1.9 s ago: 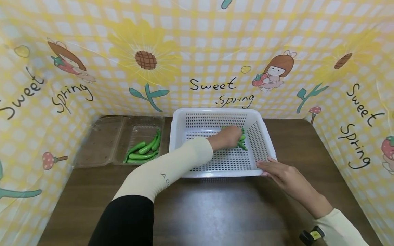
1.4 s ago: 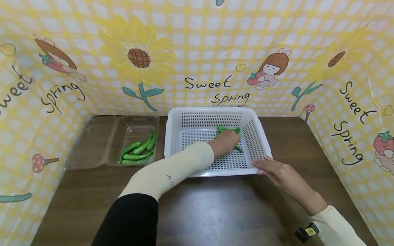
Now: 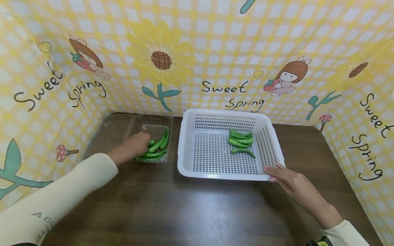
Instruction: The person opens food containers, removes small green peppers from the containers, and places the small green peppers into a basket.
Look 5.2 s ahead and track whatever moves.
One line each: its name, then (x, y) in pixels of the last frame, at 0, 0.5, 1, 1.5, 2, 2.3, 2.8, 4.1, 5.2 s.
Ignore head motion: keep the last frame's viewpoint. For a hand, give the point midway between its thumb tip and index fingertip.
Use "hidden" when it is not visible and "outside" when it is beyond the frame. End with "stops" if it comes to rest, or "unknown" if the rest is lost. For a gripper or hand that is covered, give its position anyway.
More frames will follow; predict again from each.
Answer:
small green pepper: (150, 143) (150, 142) (162, 120) (182, 106) (198, 102) (210, 108) (228, 123) (217, 133) (217, 133)
left hand: (141, 145) (139, 146) (155, 121) (177, 103) (194, 100) (205, 106) (217, 121) (209, 112) (154, 145)

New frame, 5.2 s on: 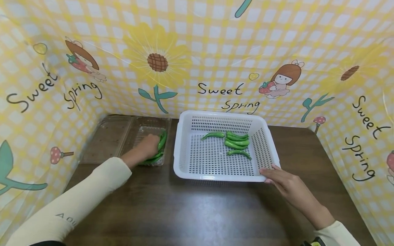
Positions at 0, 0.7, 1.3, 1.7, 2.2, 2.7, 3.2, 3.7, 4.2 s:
small green pepper: (160, 143) (167, 115) (191, 109) (207, 108) (226, 117) (224, 133) (220, 136) (216, 138) (212, 141)
left hand: (150, 147) (163, 119) (187, 107) (204, 107) (219, 121) (213, 133) (214, 140) (210, 134) (167, 122)

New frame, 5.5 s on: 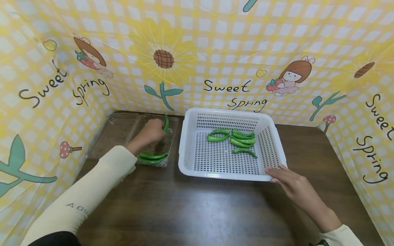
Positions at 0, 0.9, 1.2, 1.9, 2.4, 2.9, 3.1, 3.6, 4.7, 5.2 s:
small green pepper: (166, 124) (190, 106) (200, 107) (225, 119) hidden hidden hidden (221, 143) stops
small green pepper: (153, 156) (153, 156) (153, 156) (153, 156) (153, 156) (153, 156) (153, 156) hidden (157, 155) (161, 135)
left hand: (156, 133) (187, 112) (196, 114) (216, 125) (220, 135) (219, 140) (218, 140) (213, 124) (145, 154) (153, 138)

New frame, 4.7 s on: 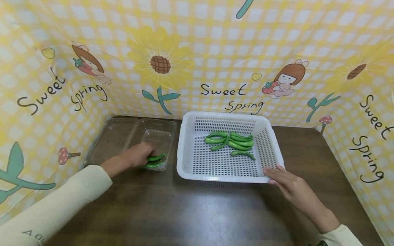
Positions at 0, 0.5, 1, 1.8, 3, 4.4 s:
small green pepper: (155, 159) (158, 139) (181, 119) (216, 115) (218, 155) (225, 153)
left hand: (143, 158) (151, 141) (176, 120) (209, 116) (218, 145) (144, 157)

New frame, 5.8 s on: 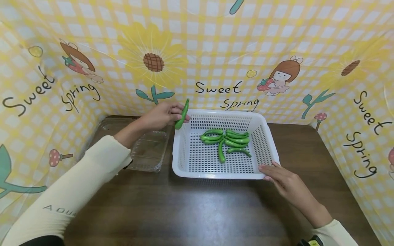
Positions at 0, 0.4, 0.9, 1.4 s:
small green pepper: (183, 115) (205, 111) (228, 123) hidden
left hand: (179, 114) (200, 110) (220, 124) unknown

